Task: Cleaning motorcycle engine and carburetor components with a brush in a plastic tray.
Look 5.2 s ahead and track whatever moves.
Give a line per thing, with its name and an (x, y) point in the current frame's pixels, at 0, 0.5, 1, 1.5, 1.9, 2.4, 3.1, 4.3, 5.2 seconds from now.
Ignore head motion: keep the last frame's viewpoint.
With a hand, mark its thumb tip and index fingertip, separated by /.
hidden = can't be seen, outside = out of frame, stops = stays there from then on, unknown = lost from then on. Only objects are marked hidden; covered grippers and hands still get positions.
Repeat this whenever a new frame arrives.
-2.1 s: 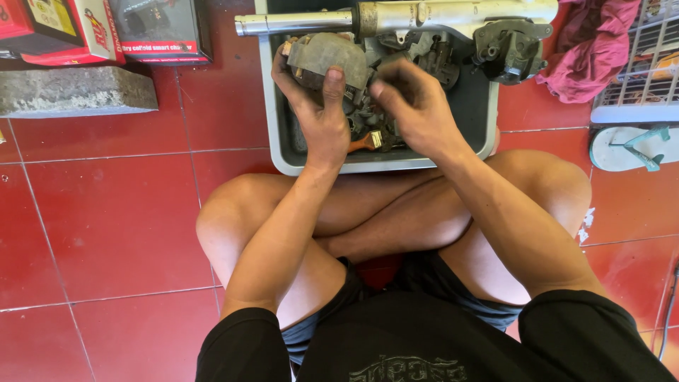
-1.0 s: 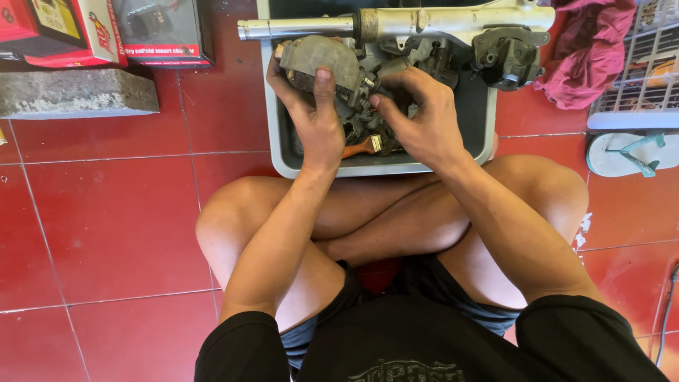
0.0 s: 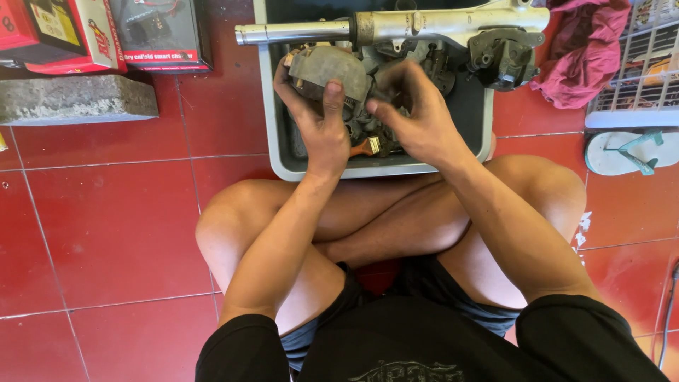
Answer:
gray domed metal engine cover: (327, 74) (327, 72) (325, 72) (310, 68) (322, 71) (323, 73) (322, 75) (300, 65) (327, 74)
left hand: (332, 84)/(294, 58) (331, 82)/(291, 59) (329, 81)/(289, 57) (308, 77)/(275, 55) (327, 82)/(286, 56) (317, 80)/(286, 60) (327, 86)/(287, 60) (297, 71)/(267, 53) (333, 85)/(291, 60)
right hand: (369, 102)/(383, 91) (378, 87)/(371, 91) (373, 91)/(375, 99) (375, 94)/(374, 90) (374, 94)/(373, 93) (380, 102)/(398, 106) (375, 97)/(378, 109) (379, 92)/(380, 90) (386, 80)/(371, 101)

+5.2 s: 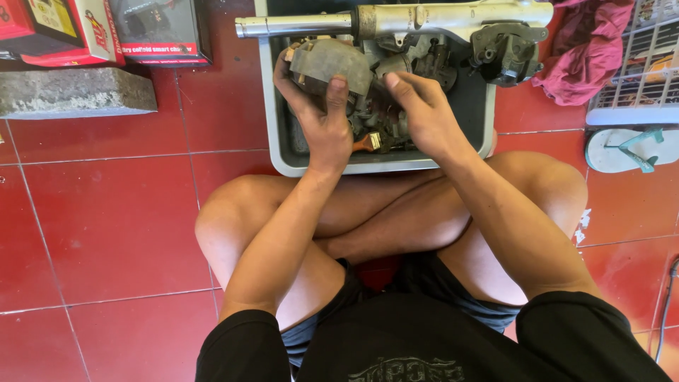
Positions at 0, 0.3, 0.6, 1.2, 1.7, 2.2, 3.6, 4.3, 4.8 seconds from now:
right hand: (389, 74)/(374, 96) (377, 90)/(381, 79) (374, 92)/(380, 84) (374, 97)/(388, 86) (374, 95)/(384, 86) (376, 90)/(377, 94) (370, 95)/(379, 89) (372, 96)/(384, 87) (383, 81)/(378, 110)

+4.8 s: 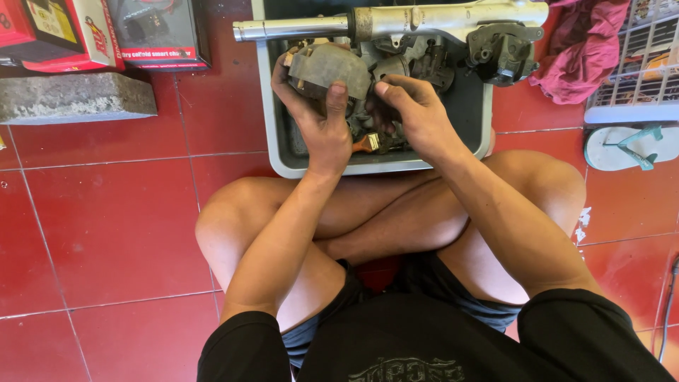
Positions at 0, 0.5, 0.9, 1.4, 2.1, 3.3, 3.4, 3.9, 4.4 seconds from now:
left hand: (337, 84)/(292, 56) (328, 82)/(288, 54) (330, 81)/(289, 54) (321, 80)/(285, 56) (314, 79)/(278, 55) (330, 85)/(288, 57) (329, 83)/(285, 57) (322, 82)/(282, 57) (321, 81)/(283, 56)
right hand: (380, 83)/(374, 111) (367, 99)/(381, 92) (370, 95)/(376, 94) (383, 75)/(367, 112) (370, 94)/(383, 89) (381, 72)/(369, 107) (365, 95)/(378, 86) (380, 76)/(373, 95) (378, 75)/(371, 109)

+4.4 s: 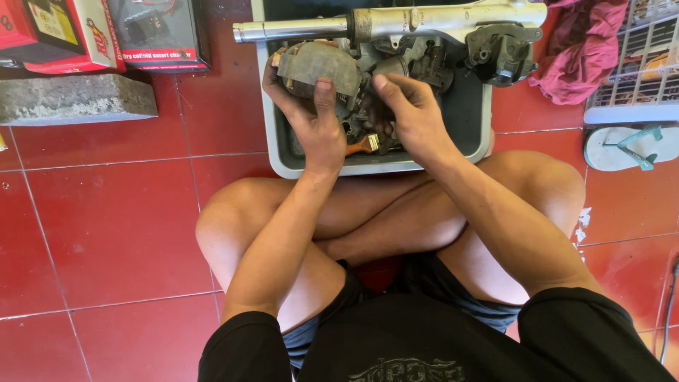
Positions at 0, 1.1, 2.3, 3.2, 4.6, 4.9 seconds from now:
gray domed metal engine cover: (318, 70) (264, 56) (247, 54) (258, 63) (348, 90) (314, 71)
orange-handled paintbrush: (363, 145) (363, 145) (363, 145) (363, 145) (395, 104) (430, 65)
left hand: (321, 82)/(283, 57) (251, 68)/(222, 54) (231, 68)/(204, 54) (207, 43)/(262, 39) (319, 76)/(346, 58) (277, 55)/(302, 35)
right hand: (377, 76)/(371, 110) (389, 86)/(385, 86) (374, 102)/(386, 84) (352, 156)/(326, 135) (389, 95)/(381, 97) (414, 60)/(418, 54)

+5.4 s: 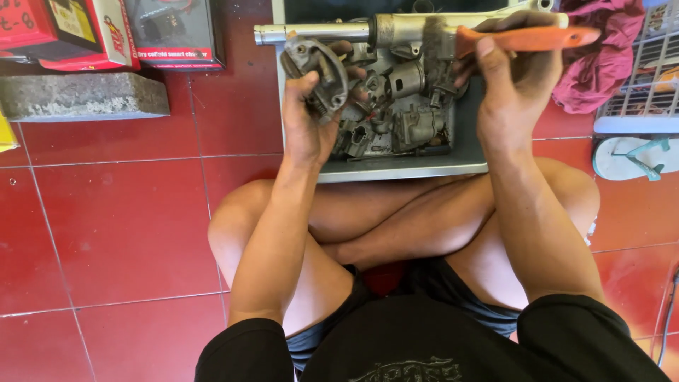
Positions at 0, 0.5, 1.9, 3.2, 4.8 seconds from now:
gray domed metal engine cover: (317, 77) (354, 89) (347, 88) (317, 74) (316, 67)
orange-handled paintbrush: (503, 40) (424, 93) (405, 125) (492, 14) hidden
left hand: (315, 75)/(317, 44) (330, 71)/(346, 57) (325, 68)/(352, 56) (282, 57)/(304, 42) (287, 51)/(317, 48)
right hand: (483, 36)/(507, 30) (415, 99)/(418, 96) (392, 136)/(386, 132) outside/(507, 2) outside/(593, 1)

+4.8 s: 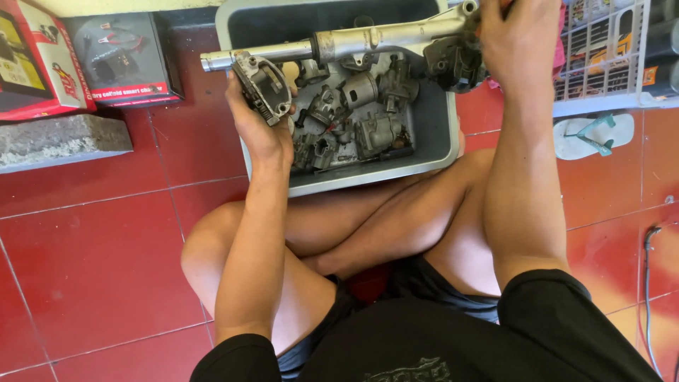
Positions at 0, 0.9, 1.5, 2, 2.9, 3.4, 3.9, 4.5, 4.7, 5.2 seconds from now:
gray domed metal engine cover: (264, 87) (276, 89) (285, 87) (327, 105) (342, 122) hidden hidden hidden hidden hidden
orange-handled paintbrush: hidden (367, 70) (376, 122) (388, 88) outside (469, 5) (406, 45) (360, 97) (389, 79) (408, 78)
silver fork leg with black brake caliper: (358, 41) (358, 41) (358, 41) (358, 41) (359, 74) (356, 93) (350, 94) (342, 107) (345, 102) (348, 99)
left hand: (232, 75)/(262, 69) (246, 76)/(266, 66) (262, 74)/(272, 68) (343, 117)/(326, 92) (339, 107)/(305, 94) (348, 116)/(325, 100) (338, 112)/(328, 109) (327, 104)/(328, 95) (316, 107)/(329, 98) (314, 111)/(330, 102)
right hand: outside/(503, 1) (353, 75)/(360, 79) (390, 83)/(400, 82) (388, 98)/(392, 101) outside (440, 10)/(464, 14) (399, 43)/(397, 43) (352, 94)/(363, 98) (372, 87)/(383, 80) (384, 88)/(396, 84)

